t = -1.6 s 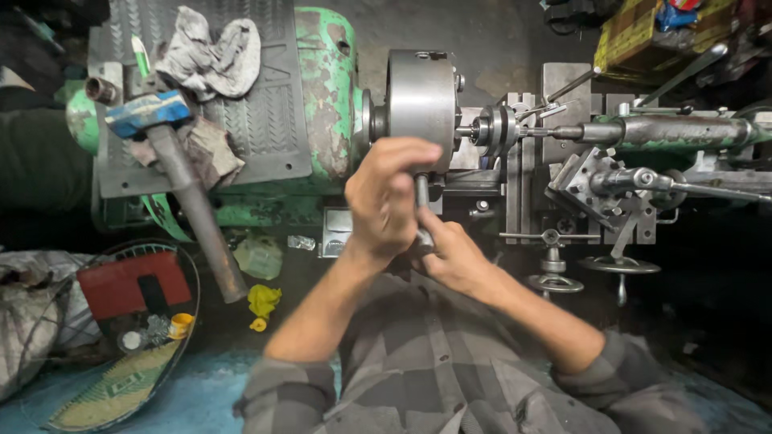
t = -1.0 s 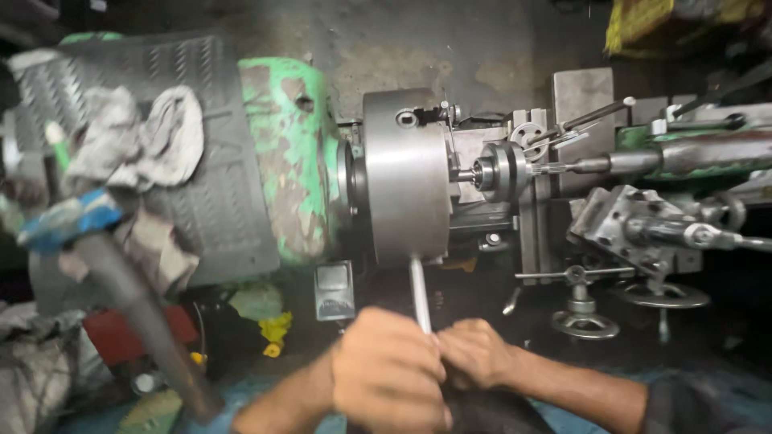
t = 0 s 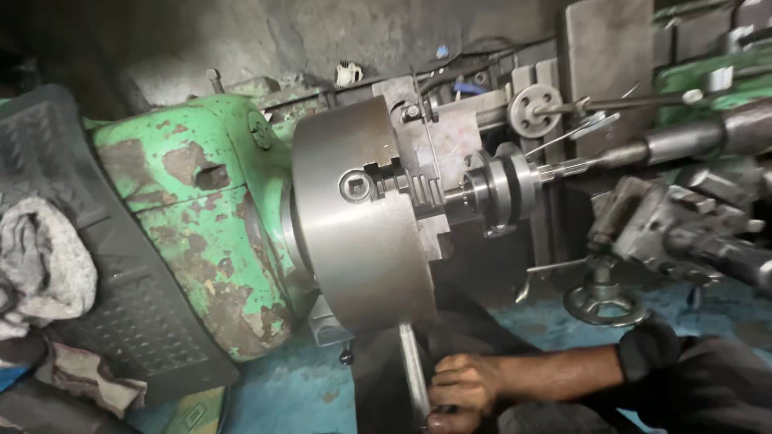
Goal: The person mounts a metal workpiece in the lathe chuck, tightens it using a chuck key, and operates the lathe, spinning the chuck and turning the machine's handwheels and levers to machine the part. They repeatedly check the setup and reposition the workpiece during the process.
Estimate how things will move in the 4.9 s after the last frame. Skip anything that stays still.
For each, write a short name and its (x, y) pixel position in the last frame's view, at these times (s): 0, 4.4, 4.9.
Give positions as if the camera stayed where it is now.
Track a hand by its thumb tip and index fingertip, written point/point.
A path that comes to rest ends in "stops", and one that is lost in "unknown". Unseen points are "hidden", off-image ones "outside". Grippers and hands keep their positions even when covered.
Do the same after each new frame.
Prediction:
left hand: outside (315, 196)/(325, 145) (317, 196)/(318, 145)

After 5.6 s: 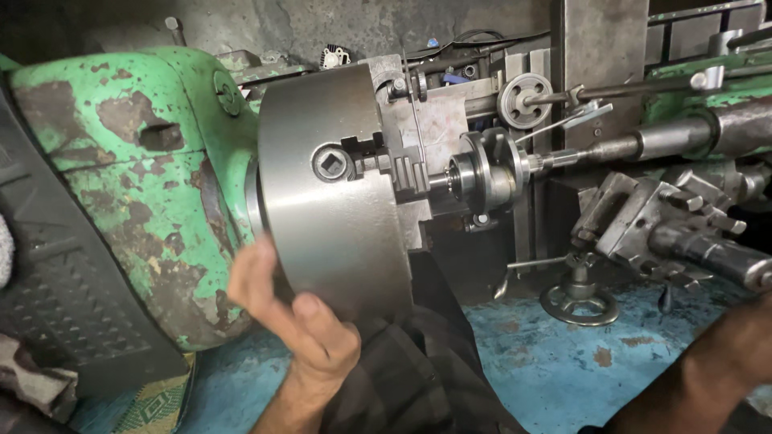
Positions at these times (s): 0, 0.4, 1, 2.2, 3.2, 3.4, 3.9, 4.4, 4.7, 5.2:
round steel lathe chuck: (338, 195) (333, 255) (347, 250) (345, 273) (335, 225) (334, 229) (341, 198) (339, 196) (339, 220) (344, 249)
small steel crankshaft workpiece: (489, 172) (491, 185) (491, 172) (494, 188) (490, 180) (493, 179) (488, 173) (485, 172) (491, 176) (493, 181)
left hand: (303, 294)/(255, 247) (271, 203)/(246, 143) (350, 323)/(321, 289) (329, 297)/(304, 257) (269, 210)/(232, 162) (283, 251)/(255, 217) (351, 307)/(334, 319) (358, 293)/(337, 315) (317, 270)/(282, 243) (339, 312)/(306, 320)

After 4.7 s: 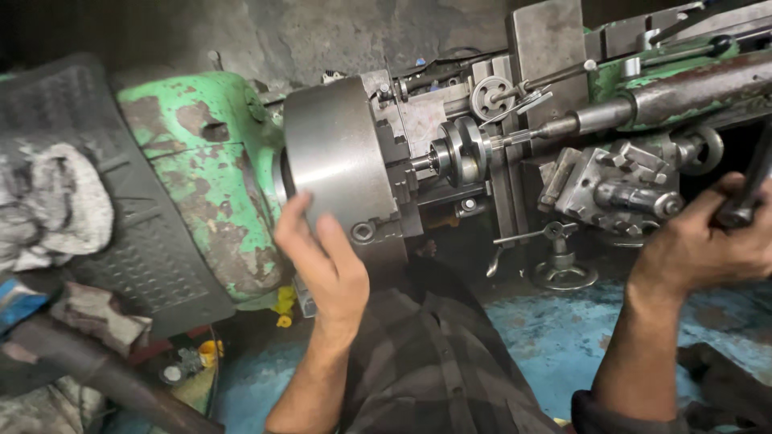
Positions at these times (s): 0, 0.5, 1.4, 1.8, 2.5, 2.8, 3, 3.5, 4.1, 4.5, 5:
steel T-handle chuck key: (744, 199) (738, 173) (374, 202) (372, 329) (397, 239) (402, 240) (390, 226) (388, 235) (419, 351) (427, 308) (407, 344)
round steel lathe chuck: (345, 178) (350, 195) (363, 231) (384, 370) (384, 370) (384, 370) (384, 370) (384, 370) (384, 370) (363, 223) (355, 174)
small steel crankshaft workpiece: (462, 152) (463, 154) (473, 203) (480, 235) (480, 235) (480, 235) (480, 235) (480, 235) (480, 235) (470, 180) (462, 146)
left hand: (330, 223)/(304, 201) (349, 253)/(324, 261) (353, 286)/(334, 266) (374, 234)/(341, 196) (396, 237)/(337, 212) (393, 245)/(335, 216) (396, 252)/(341, 223) (393, 253)/(352, 229) (428, 383)/(440, 385) (347, 279)/(308, 242) (327, 345)/(310, 311)
right hand: (732, 193)/(738, 192) (726, 185)/(739, 186) (381, 233)/(394, 196) outside/(473, 385) (438, 292)/(467, 228) outside/(532, 339) (461, 249)/(479, 203) (441, 252)/(449, 214) (443, 373)/(409, 355) (463, 321)/(432, 326) (437, 356)/(394, 340)

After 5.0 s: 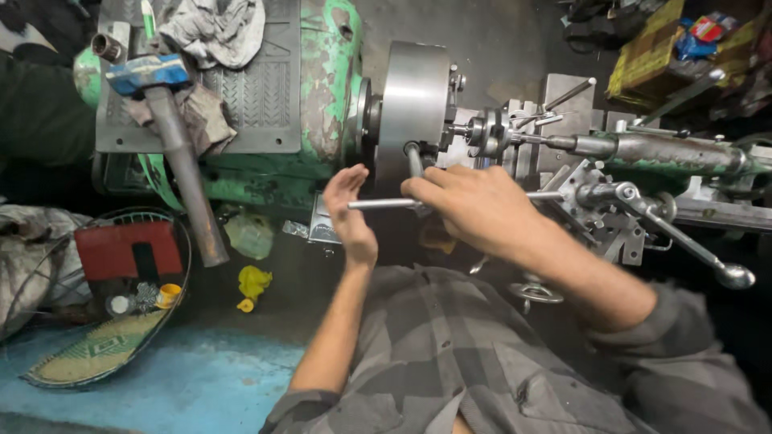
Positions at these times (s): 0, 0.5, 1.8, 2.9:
steel T-handle chuck key: (419, 195) (402, 203) (411, 257) (686, 186)
left hand: (351, 196)/(348, 171) (306, 241)/(313, 196) (339, 188)/(334, 186) (349, 201)/(323, 175)
right hand: (435, 216)/(412, 185) (483, 251)/(428, 205) (443, 267)/(431, 241) (671, 212)/(676, 221)

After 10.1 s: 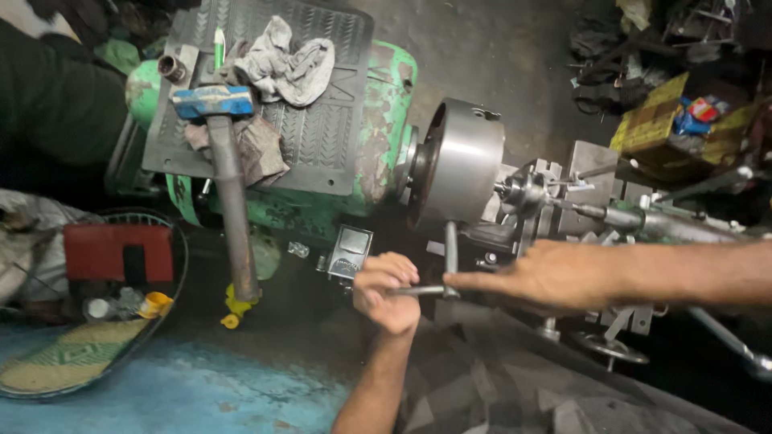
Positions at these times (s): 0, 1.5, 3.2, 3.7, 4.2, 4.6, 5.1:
steel T-handle chuck key: (450, 277) (453, 291) (477, 312) hidden hidden hidden hidden
left hand: (367, 297)/(389, 281) (368, 321)/(390, 312) (387, 247)/(354, 230) (391, 251)/(360, 222) (373, 236)/(350, 210) (372, 238)/(349, 214) (372, 240)/(346, 215)
right hand: (515, 296)/(449, 270) (553, 339)/(500, 314) (486, 328)/(463, 306) unknown

